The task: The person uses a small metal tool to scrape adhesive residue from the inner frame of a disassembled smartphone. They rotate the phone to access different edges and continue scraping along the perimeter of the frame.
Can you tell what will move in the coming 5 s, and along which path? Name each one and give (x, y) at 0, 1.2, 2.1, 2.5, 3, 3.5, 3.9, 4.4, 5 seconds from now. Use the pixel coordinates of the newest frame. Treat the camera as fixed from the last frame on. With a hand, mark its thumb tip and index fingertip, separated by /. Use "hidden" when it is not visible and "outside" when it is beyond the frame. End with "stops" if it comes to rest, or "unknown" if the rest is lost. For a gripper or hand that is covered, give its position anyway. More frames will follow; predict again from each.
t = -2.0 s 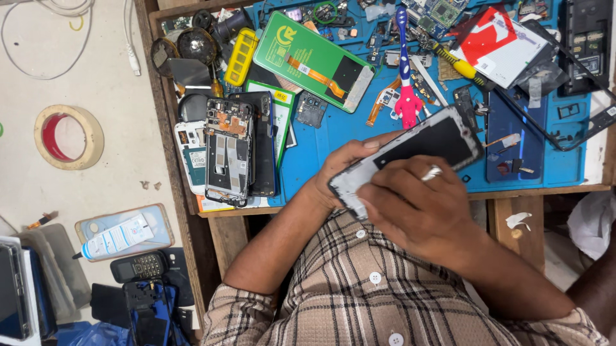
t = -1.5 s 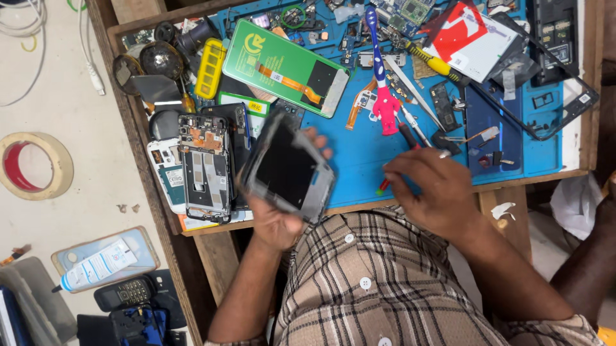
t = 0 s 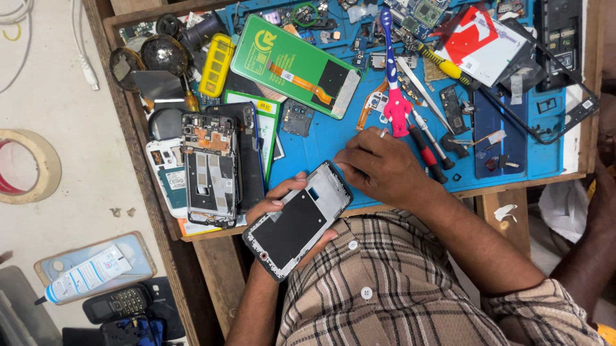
small metal scraping tool: (336, 165) (339, 169) (338, 171) (346, 176) (344, 178) (342, 175) (343, 175) (330, 166) (335, 164)
left hand: (336, 231)/(286, 203) (338, 230)/(286, 203) (340, 229)/(287, 204) (339, 228)/(288, 199) (340, 228)/(289, 200) (339, 227)/(289, 199) (339, 229)/(288, 201) (341, 229)/(297, 196) (337, 230)/(286, 199)
right hand: (341, 166)/(340, 159) (346, 170)/(343, 165) (344, 169)/(341, 162) (350, 173)/(347, 169) (350, 177)/(346, 172) (348, 174)/(344, 169) (349, 175)/(346, 171) (344, 176)/(339, 163) (343, 168)/(340, 162)

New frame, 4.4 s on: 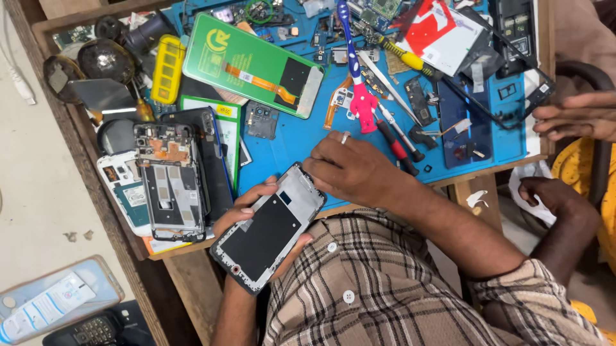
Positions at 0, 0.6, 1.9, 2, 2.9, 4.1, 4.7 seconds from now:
small metal scraping tool: (302, 167) (307, 165) (306, 165) (308, 169) (317, 176) (336, 196) (328, 182)
left hand: (318, 231)/(268, 202) (313, 232)/(257, 206) (314, 233)/(257, 205) (313, 232)/(256, 205) (316, 233)/(259, 205) stops
right hand: (318, 177)/(311, 164) (316, 168)/(312, 163) (318, 172)/(311, 164) (323, 179)/(314, 169) (333, 188)/(327, 177) (345, 199)/(341, 193) (337, 184)/(334, 181)

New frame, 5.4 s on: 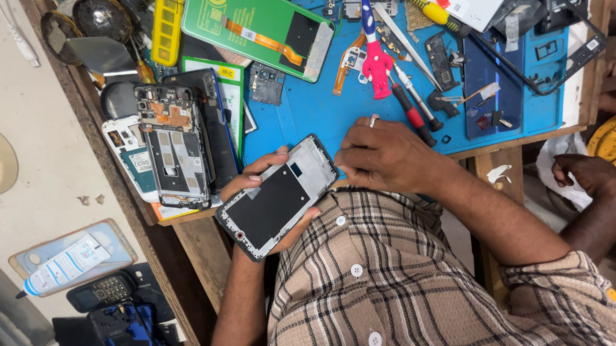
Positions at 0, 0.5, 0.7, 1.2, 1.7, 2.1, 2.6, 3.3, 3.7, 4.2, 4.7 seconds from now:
small metal scraping tool: (335, 167) (323, 149) (330, 156) (325, 154) (312, 142) (315, 141) (311, 143) (312, 145) (313, 147) (327, 167) (333, 172)
left hand: (320, 210)/(261, 176) (319, 209)/(259, 176) (317, 210)/(258, 177) (317, 210)/(258, 176) (315, 210)/(255, 178) (313, 212)/(254, 180) (314, 213)/(258, 178) (314, 216)/(257, 181) (313, 215)/(256, 181) (315, 214)/(258, 180) (319, 212)/(264, 191)
right hand: (345, 170)/(342, 164) (332, 154)/(329, 149) (339, 156)/(336, 155) (336, 157)/(330, 153) (328, 156)/(318, 141) (326, 142)/(320, 139) (322, 146)/(318, 140) (321, 151)/(318, 145) (322, 152)/(318, 145) (339, 174)/(333, 166) (345, 174)/(339, 172)

